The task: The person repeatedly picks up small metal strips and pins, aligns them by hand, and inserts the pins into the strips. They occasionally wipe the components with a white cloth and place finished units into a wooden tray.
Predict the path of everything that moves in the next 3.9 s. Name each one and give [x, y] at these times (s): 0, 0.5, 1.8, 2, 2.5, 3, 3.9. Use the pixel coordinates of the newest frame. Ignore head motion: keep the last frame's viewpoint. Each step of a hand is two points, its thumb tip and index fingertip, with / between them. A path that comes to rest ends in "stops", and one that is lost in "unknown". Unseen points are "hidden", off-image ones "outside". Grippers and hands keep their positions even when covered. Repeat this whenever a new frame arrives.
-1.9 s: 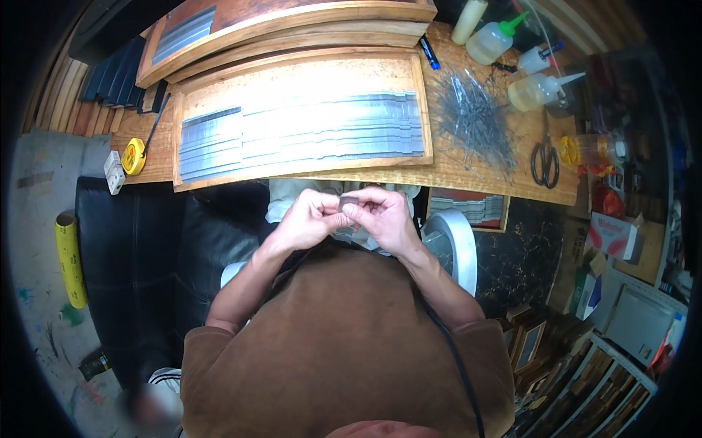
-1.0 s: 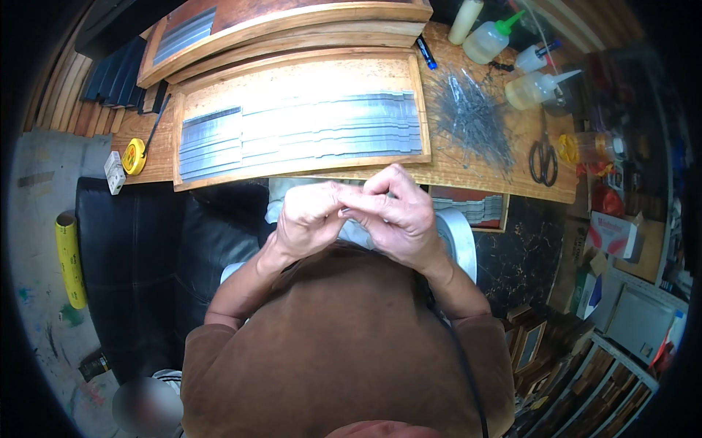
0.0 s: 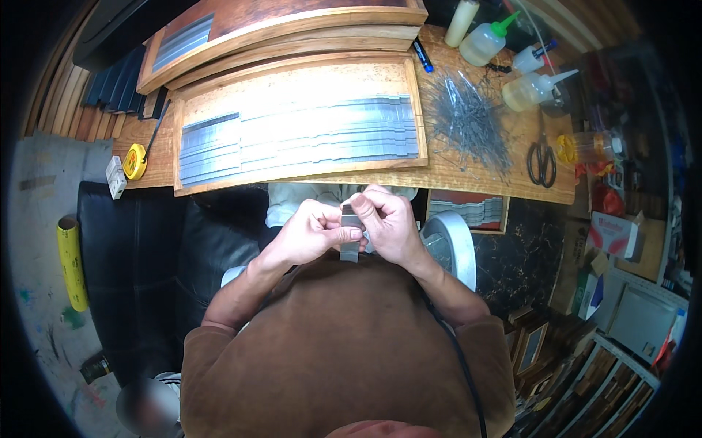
bunch of thin metal strips: [350, 231] [349, 217] [327, 230] [332, 227] [332, 224] [324, 236] [322, 239]
left hand: [360, 232]/[365, 232] [355, 210]/[361, 212] [342, 229]/[346, 224] [343, 229]/[347, 225] [344, 229]/[349, 222] [336, 235]/[339, 236] [337, 241]/[334, 243]
right hand: [347, 204]/[347, 209] [349, 195]/[343, 201] [329, 225]/[328, 218] [332, 222]/[331, 217] [331, 221]/[331, 215] [328, 238]/[322, 226] [324, 241]/[321, 230]

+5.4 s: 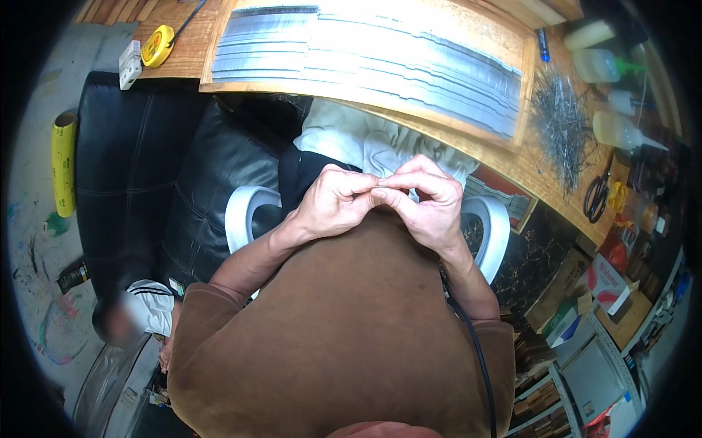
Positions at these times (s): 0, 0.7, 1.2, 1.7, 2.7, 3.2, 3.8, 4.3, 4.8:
bunch of thin metal strips: [375, 186] [379, 183] [382, 179] [393, 165] [452, 144] [415, 179] [415, 173] [443, 146] [411, 177]
left hand: [387, 195]/[389, 191] [393, 192]/[394, 187] [392, 191]/[393, 187] [408, 168]/[420, 152] [457, 150]/[485, 143] [426, 177]/[430, 183] [421, 173]/[435, 171] [449, 150]/[466, 148] [424, 172]/[429, 177]
right hand: [376, 195]/[380, 182] [382, 190]/[385, 179] [388, 184]/[388, 176] [579, 150]/[582, 146] [461, 151]/[464, 135] [427, 156]/[416, 162] [426, 176]/[429, 162] [452, 152]/[457, 134] [421, 153]/[412, 160]

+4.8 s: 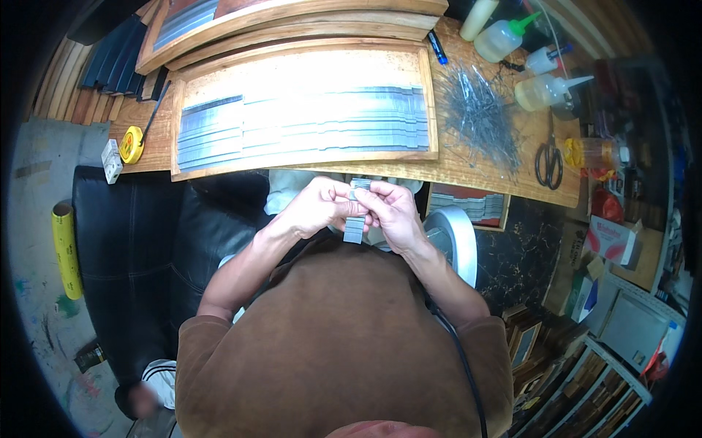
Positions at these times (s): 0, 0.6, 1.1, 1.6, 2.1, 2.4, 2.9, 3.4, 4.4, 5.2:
bunch of thin metal strips: [356, 212] [339, 214] [321, 222] [320, 227] [321, 226] [322, 226] stops
left hand: [366, 205]/[373, 208] [352, 220]/[356, 217] [330, 221]/[332, 221] [334, 230]/[334, 227] [334, 229]/[339, 226] [337, 230]/[341, 226] [339, 232]/[335, 236] [337, 233]/[342, 228] stops
right hand: [358, 190]/[354, 198] [344, 210]/[342, 204] [327, 221]/[320, 212] [325, 231]/[318, 221] [325, 232]/[320, 220] [326, 234]/[322, 221] [327, 233]/[325, 221] [328, 232]/[328, 222] [328, 232]/[329, 222] [332, 226]/[330, 219]

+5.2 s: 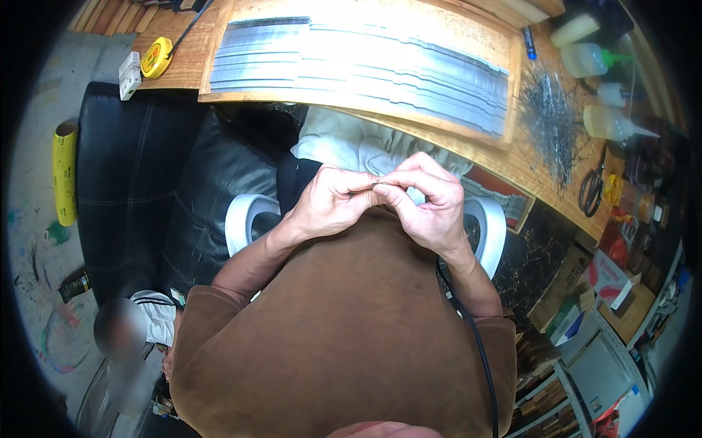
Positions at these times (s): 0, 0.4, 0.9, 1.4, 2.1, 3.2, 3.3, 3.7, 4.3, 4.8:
bunch of thin metal strips: [374, 184] [371, 179] [431, 159] [445, 146] [410, 177] [423, 175] [407, 199] [399, 170] [380, 180] [373, 186]
left hand: [387, 197]/[390, 190] [386, 183]/[396, 170] [441, 167]/[461, 152] [449, 150]/[462, 148] [422, 173]/[425, 178] [432, 187]/[431, 188] [420, 196]/[424, 198] [410, 171]/[412, 176] [384, 183]/[386, 182] [383, 193]/[386, 192]
right hand: [381, 188]/[382, 180] [438, 175]/[440, 171] [479, 164]/[479, 159] [452, 150]/[453, 135] [419, 152]/[409, 161] [427, 163]/[429, 157] [415, 167]/[412, 171] [406, 153]/[396, 153] [383, 188]/[383, 166] [376, 197]/[376, 180]

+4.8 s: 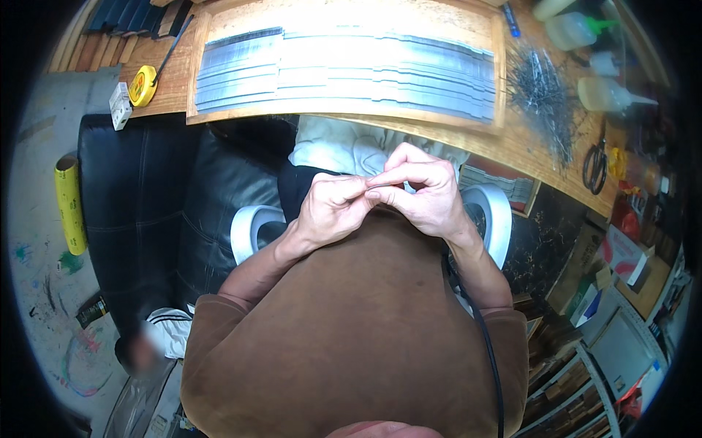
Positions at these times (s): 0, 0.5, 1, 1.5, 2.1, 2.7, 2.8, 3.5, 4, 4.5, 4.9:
bunch of thin metal strips: [366, 187] [367, 185] [368, 187] [364, 183] [348, 175] [349, 175] [349, 175] [352, 176] [352, 178] [352, 179] [360, 168]
left hand: [378, 193]/[382, 192] [381, 193]/[389, 183] [382, 194]/[388, 186] [373, 189]/[374, 190] [359, 180]/[361, 173] [358, 181]/[364, 170] [359, 181]/[364, 170] [363, 183]/[364, 170] [363, 184]/[368, 170] [363, 184]/[365, 171] [371, 172]/[379, 156]
right hand: [371, 198]/[368, 181] [370, 192]/[370, 177] [371, 195]/[371, 181] [367, 189]/[369, 176] [351, 182]/[349, 168] [352, 183]/[352, 171] [352, 184]/[353, 171] [356, 183]/[356, 171] [359, 180]/[355, 171] [361, 177]/[358, 170] [500, 140]/[504, 138]

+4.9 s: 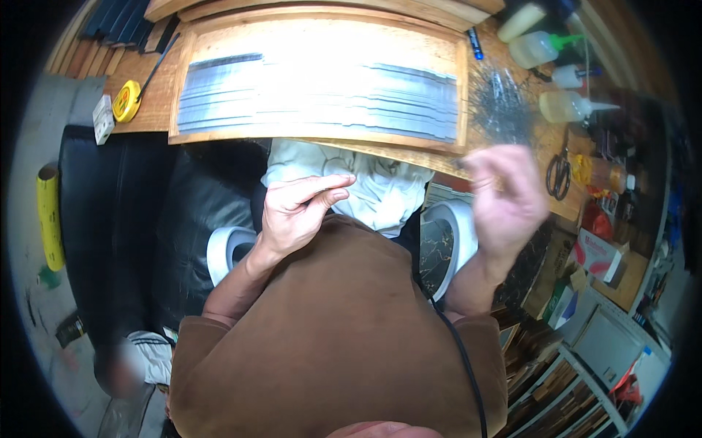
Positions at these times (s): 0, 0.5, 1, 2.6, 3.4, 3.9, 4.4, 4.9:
bunch of thin metal strips: [331, 189] [388, 167] [392, 176] [363, 191] [369, 178] [377, 167] [368, 213] [364, 189]
left hand: [342, 192]/[349, 178] [397, 172]/[417, 156] [393, 192]/[395, 191] [370, 185]/[379, 185] [374, 177]/[386, 175] [374, 165]/[400, 163] [380, 210]/[384, 210] [373, 186]/[377, 190]
right hand: [461, 158]/[465, 156] [398, 170]/[399, 159] [388, 179]/[390, 170] [370, 167]/[363, 180] [374, 182]/[377, 169] [381, 171]/[384, 159] [378, 180]/[372, 187] [370, 168]/[363, 175]

